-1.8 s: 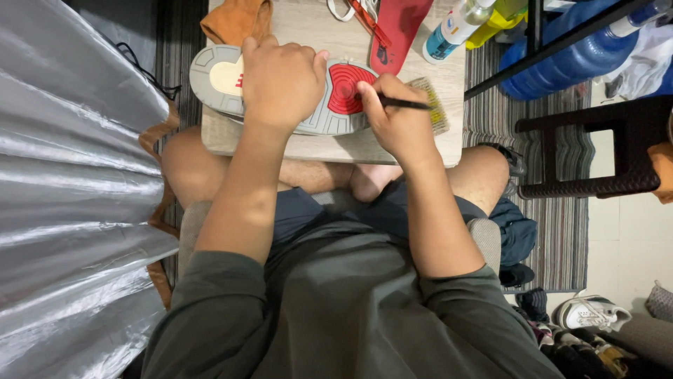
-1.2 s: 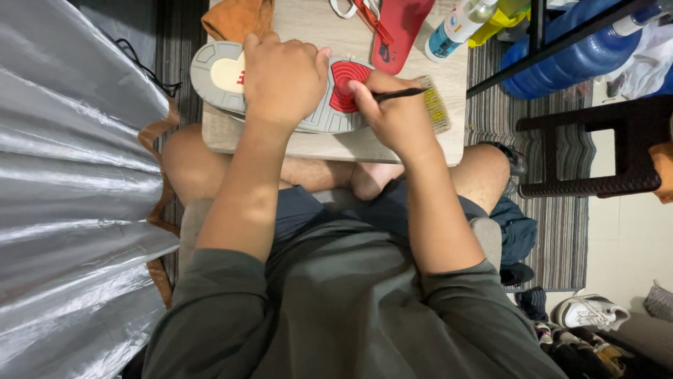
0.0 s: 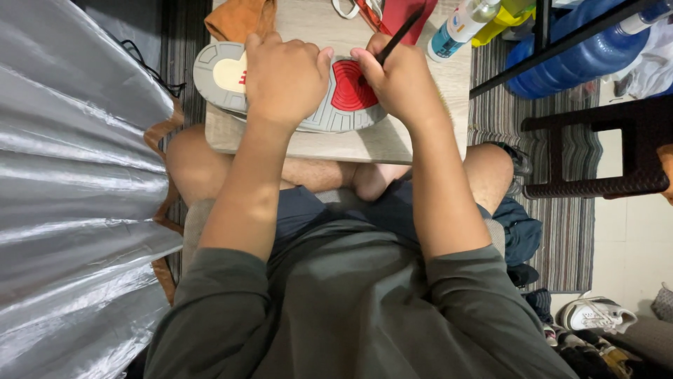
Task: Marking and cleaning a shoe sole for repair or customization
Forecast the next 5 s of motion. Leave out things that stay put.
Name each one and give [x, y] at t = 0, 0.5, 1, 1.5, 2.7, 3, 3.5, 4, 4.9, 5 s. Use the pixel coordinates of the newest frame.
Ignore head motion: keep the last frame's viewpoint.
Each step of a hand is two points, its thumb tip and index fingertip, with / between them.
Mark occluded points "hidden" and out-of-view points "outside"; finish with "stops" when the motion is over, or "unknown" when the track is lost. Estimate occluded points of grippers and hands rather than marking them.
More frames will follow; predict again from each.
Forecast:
black pen-like scraping tool: [393, 42] [398, 52] [403, 55] [377, 51] [377, 44] [394, 44] [404, 73] [399, 86] [401, 76] [403, 77]
right hand: [356, 51]/[371, 68] [363, 56]/[366, 60] [389, 52]/[385, 58] [363, 58]/[359, 60] [359, 49]/[360, 67] [373, 48]/[371, 73] [384, 66]/[380, 80] [375, 82]/[376, 93] [376, 74]/[380, 86] [376, 75]/[379, 87]

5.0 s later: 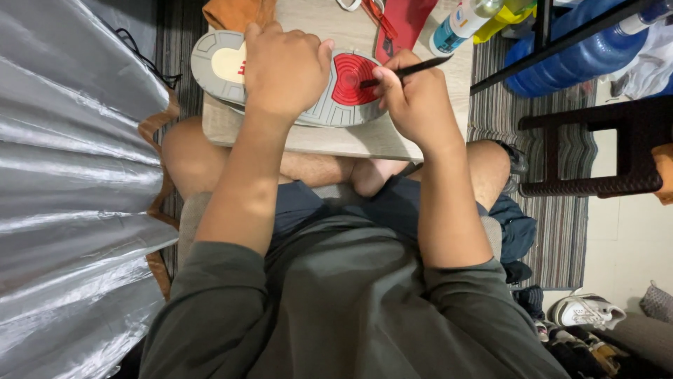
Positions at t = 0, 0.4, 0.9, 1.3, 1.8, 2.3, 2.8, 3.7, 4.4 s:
black pen-like scraping tool: [406, 71] [404, 73] [387, 80] [366, 74] [393, 69] [394, 81] [406, 77] [405, 80] [383, 76]
right hand: [379, 68]/[381, 80] [377, 71]/[380, 84] [354, 79]/[365, 103] [336, 68]/[341, 88] [365, 66]/[370, 83] [371, 73]/[374, 83] [385, 68]/[384, 71] [385, 76]/[384, 84] [356, 79]/[359, 89]

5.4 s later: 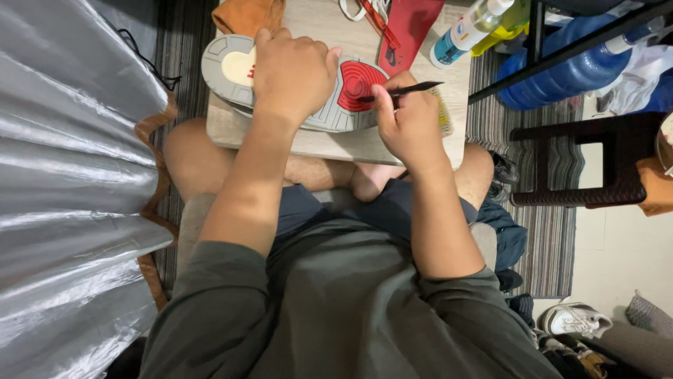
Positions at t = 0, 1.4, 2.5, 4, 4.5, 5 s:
black pen-like scraping tool: [401, 92] [414, 86] [415, 86] [382, 78] [370, 70] [375, 83]
right hand: [377, 87]/[381, 96] [394, 82]/[394, 89] [397, 82]/[396, 89] [359, 82]/[360, 88] [347, 73]/[352, 83] [353, 82]/[358, 90]

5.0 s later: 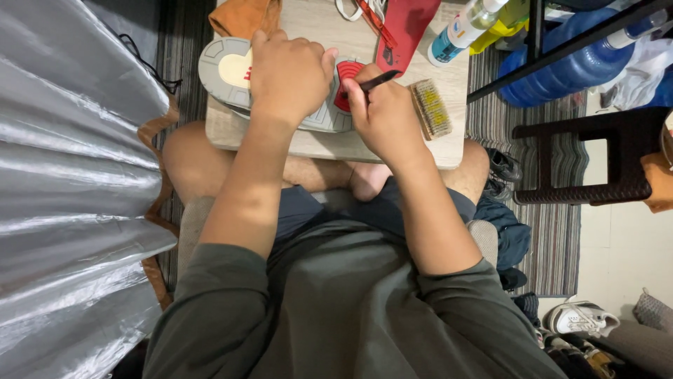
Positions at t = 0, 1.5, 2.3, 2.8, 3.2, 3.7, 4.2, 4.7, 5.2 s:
black pen-like scraping tool: [371, 83] [384, 46] [370, 47] [383, 39] [394, 41] [403, 67] [391, 64] [442, 68] [406, 115]
right hand: [349, 83]/[355, 91] [366, 61]/[357, 66] [353, 67]/[342, 69] [359, 57]/[348, 63] [370, 56]/[365, 70] [369, 78]/[369, 93] [356, 74]/[355, 89] [424, 84]/[415, 109] [406, 128]/[414, 124]

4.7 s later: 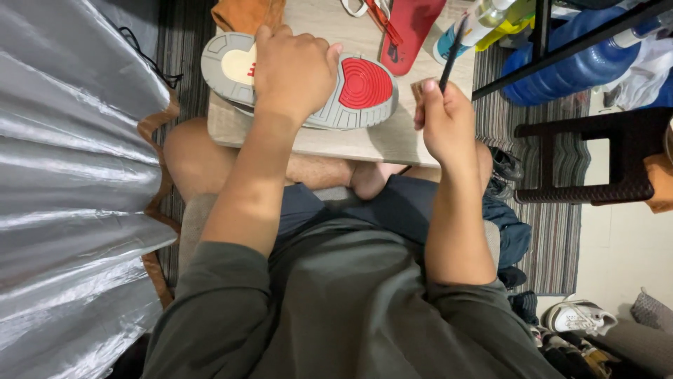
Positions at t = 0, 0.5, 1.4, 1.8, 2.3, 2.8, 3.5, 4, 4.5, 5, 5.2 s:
black pen-like scraping tool: [449, 65] [410, 113] [416, 126] stops
orange cloth: [247, 14] [247, 14] [247, 14] [247, 11] outside [423, 113] [353, 86] [356, 95] [357, 89] [362, 79] [368, 96]
left hand: [337, 45]/[319, 59] [337, 45]/[319, 59] [339, 45]/[322, 61] [325, 55]/[320, 66] [339, 48]/[324, 58] [338, 49]/[321, 60] [340, 44]/[323, 62] stops
right hand: [430, 81]/[421, 107] [410, 126]/[418, 122] outside [277, 32]/outside outside [453, 72]/[465, 53] [344, 93]/[352, 54] [338, 114]/[367, 74] [341, 96]/[351, 60] [342, 87]/[362, 56] [346, 104]/[363, 80]

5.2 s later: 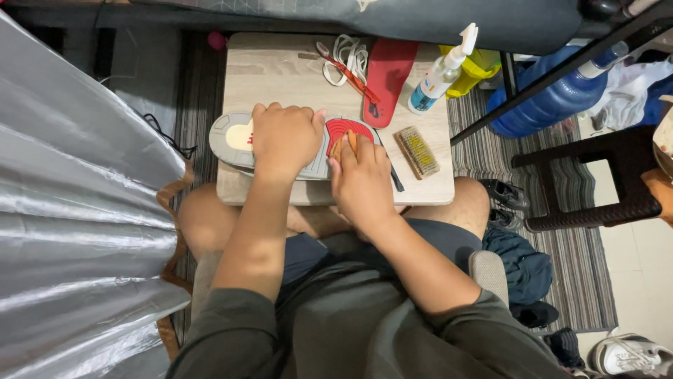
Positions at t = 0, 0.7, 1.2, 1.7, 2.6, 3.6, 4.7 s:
right hand: [331, 161]/[344, 139] [333, 154]/[341, 149] [338, 147]/[343, 138] [341, 155]/[346, 148] [349, 149]/[351, 142] [324, 161]/[339, 149] [326, 157]/[338, 156]

